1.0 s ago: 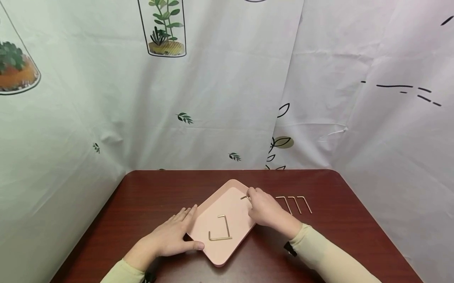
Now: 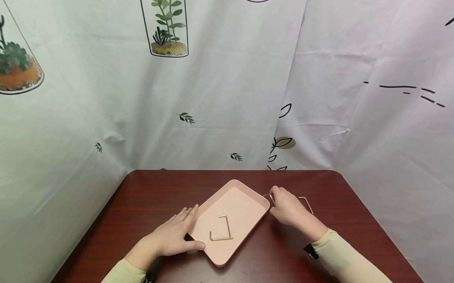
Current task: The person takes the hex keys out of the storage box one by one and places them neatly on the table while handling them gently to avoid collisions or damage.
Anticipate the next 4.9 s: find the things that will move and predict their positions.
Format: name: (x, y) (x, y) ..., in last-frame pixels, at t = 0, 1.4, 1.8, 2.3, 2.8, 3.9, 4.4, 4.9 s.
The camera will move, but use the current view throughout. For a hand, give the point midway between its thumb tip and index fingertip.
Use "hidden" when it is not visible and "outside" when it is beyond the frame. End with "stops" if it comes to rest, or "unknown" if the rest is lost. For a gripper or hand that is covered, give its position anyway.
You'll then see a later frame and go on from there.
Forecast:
brass L-shaped hex key: (271, 197) (297, 195) (305, 195) (312, 196) stops
right hand: (272, 206) (298, 203) (305, 201) (313, 201) (317, 202) stops

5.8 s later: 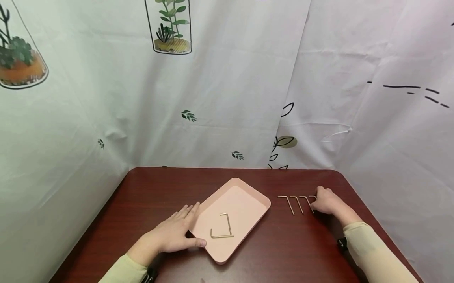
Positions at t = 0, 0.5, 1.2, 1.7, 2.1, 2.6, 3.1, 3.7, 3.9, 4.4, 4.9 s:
right hand: (316, 203) (310, 194) (289, 191) (276, 192) (268, 193) (257, 198) (246, 202) (239, 207) (236, 210) (230, 215) (228, 220)

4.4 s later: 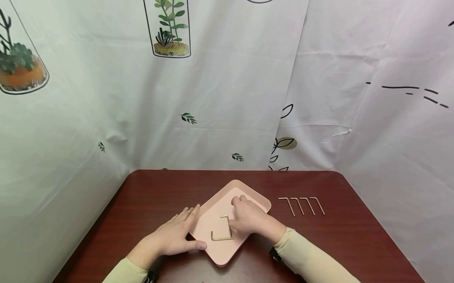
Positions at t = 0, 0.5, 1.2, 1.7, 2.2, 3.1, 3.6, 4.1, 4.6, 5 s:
brass L-shaped hex key: (228, 223) (228, 223) (227, 218) (225, 219) (224, 219) (224, 219) (227, 217) (232, 213) (237, 209) (240, 206)
right hand: (230, 217) (228, 222) (228, 228) (228, 226) (227, 225) (226, 226) (229, 225) (234, 221) (238, 217) (240, 215)

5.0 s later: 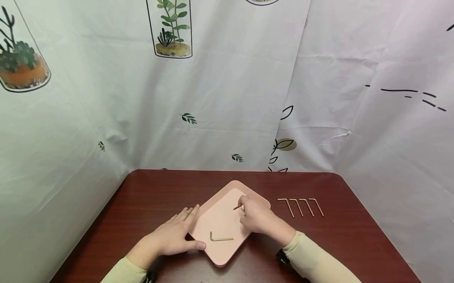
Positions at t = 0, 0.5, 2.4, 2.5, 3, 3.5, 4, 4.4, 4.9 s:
brass L-shaped hex key: (240, 207) (245, 204) (270, 201) (271, 202) (276, 202) (282, 202) (291, 201) (297, 201) (304, 199)
right hand: (240, 215) (245, 213) (267, 207) (269, 208) (275, 209) (281, 208) (290, 207) (296, 207) (303, 204)

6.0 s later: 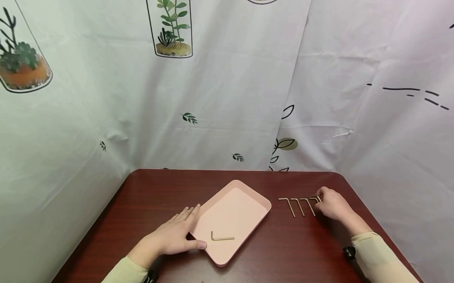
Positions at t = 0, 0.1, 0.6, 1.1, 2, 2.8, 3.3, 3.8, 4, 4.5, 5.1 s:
brass L-shaped hex key: (319, 198) (319, 198) (324, 199) (327, 199) (326, 200) (327, 200) (330, 204) stops
right hand: (318, 202) (319, 201) (324, 203) (328, 204) (329, 204) (328, 204) (326, 203) (320, 198) (315, 195) (303, 194) (291, 193)

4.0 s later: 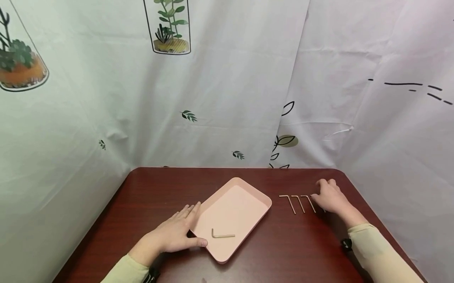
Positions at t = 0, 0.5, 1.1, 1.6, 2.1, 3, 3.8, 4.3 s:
right hand: (316, 192) (304, 191) (292, 191) (279, 193) (266, 195) (249, 204) (237, 212) (230, 219)

